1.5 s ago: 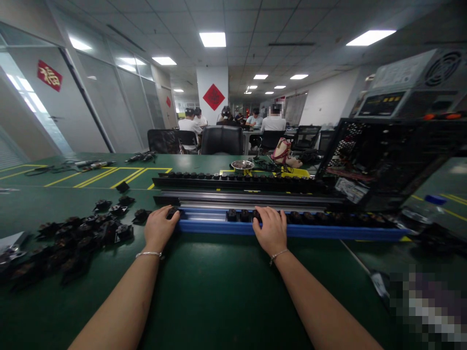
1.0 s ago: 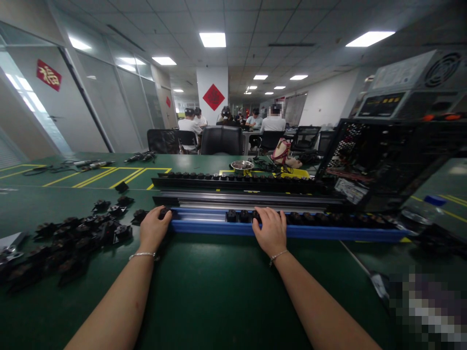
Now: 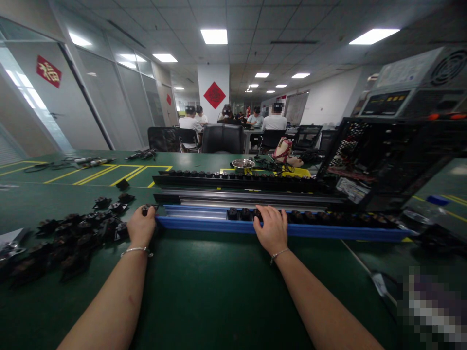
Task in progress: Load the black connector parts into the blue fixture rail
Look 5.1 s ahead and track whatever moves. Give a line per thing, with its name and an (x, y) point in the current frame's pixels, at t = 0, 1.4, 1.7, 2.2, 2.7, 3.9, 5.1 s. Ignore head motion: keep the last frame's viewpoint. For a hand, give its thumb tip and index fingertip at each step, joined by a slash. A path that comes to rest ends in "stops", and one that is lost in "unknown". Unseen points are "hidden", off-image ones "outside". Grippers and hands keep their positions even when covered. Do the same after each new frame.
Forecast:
black connector part: (233, 214) (233, 214) (233, 214) (231, 213) (227, 213) (216, 213) (209, 212)
left hand: (152, 207)/(152, 209) (144, 203)/(131, 197) (213, 207)/(211, 199) (236, 216)/(230, 209) (230, 214)/(225, 208) (218, 213)/(216, 208) (211, 213)/(208, 206)

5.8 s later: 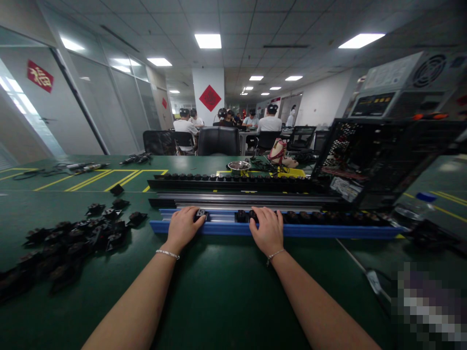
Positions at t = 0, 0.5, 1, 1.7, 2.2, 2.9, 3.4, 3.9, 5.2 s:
black connector part: (201, 215) (198, 214) (191, 214) (183, 214) (178, 215) (173, 213) (171, 212) (165, 212) (150, 213)
left hand: (204, 216)/(200, 210) (200, 215)/(197, 210) (194, 215)/(192, 210) (186, 214)/(183, 209) (182, 215)/(179, 210) (177, 213)/(174, 210) (178, 212)/(170, 211) (171, 211)/(164, 212) (158, 212)/(150, 211)

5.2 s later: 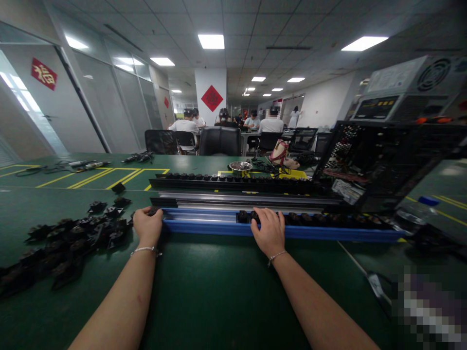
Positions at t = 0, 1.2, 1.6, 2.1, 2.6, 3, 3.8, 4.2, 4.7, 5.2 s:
black connector part: (243, 217) (243, 217) (243, 217) (243, 217) (242, 216) (241, 215) (233, 215) (232, 215) (229, 214) (226, 215)
left hand: (159, 211)/(152, 210) (140, 218)/(131, 215) (144, 218)/(138, 216) (165, 203)/(160, 193) (246, 220)/(242, 211) (245, 219)/(241, 214) (237, 218)/(234, 211) (235, 218)/(232, 211) (232, 217)/(229, 211) (227, 218)/(226, 212)

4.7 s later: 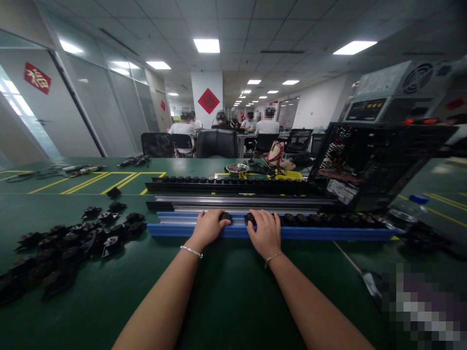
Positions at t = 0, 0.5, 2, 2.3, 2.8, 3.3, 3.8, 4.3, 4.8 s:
black connector part: (225, 217) (222, 218) (215, 217) (215, 217) (214, 217) (211, 217) (208, 216) (202, 217) (198, 217)
left hand: (228, 220)/(226, 214) (224, 220)/(223, 214) (218, 221)/(217, 214) (218, 221)/(217, 211) (216, 220)/(217, 214) (213, 220)/(215, 213) (211, 221)/(212, 208) (204, 220)/(206, 207) (202, 220)/(205, 208)
right hand: (251, 221)/(250, 211) (251, 222)/(250, 211) (251, 222)/(248, 209) (248, 225)/(240, 218) (244, 231)/(242, 227) stops

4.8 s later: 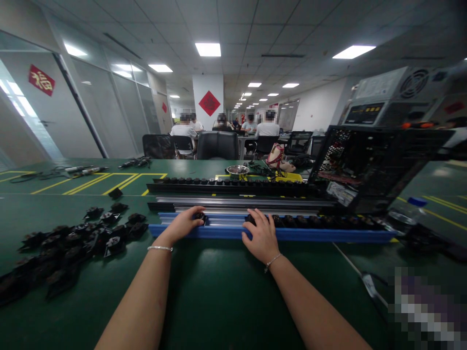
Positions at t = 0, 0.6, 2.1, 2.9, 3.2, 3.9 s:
black connector part: (199, 218) (194, 217) (191, 217) (184, 216) (177, 217) (170, 217)
left hand: (203, 221)/(206, 209) (196, 224)/(200, 207) (196, 217)/(192, 210) (188, 216)/(184, 210) (181, 215)/(176, 210) (175, 216)/(168, 212)

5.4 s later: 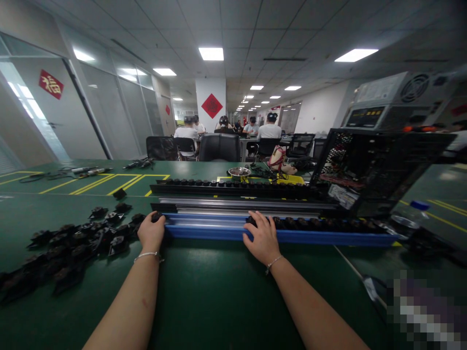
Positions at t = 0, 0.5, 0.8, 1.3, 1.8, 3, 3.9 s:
black connector part: (156, 217) (152, 217) (143, 218) (120, 223) hidden hidden hidden
black connector part: (251, 222) (251, 222) (251, 222) (251, 222) (251, 223) (246, 222) (240, 223)
left hand: (162, 216)/(157, 213) (159, 215)/(153, 213) (152, 216)/(146, 214) (127, 221)/(119, 221) (131, 220)/(119, 210) (198, 222)/(198, 215) (198, 221)/(197, 215)
right hand: (246, 233)/(243, 230) (247, 234)/(244, 230) (247, 234)/(244, 231) (247, 234)/(244, 231) (250, 231)/(249, 216) (253, 229)/(248, 219) (249, 233)/(242, 223)

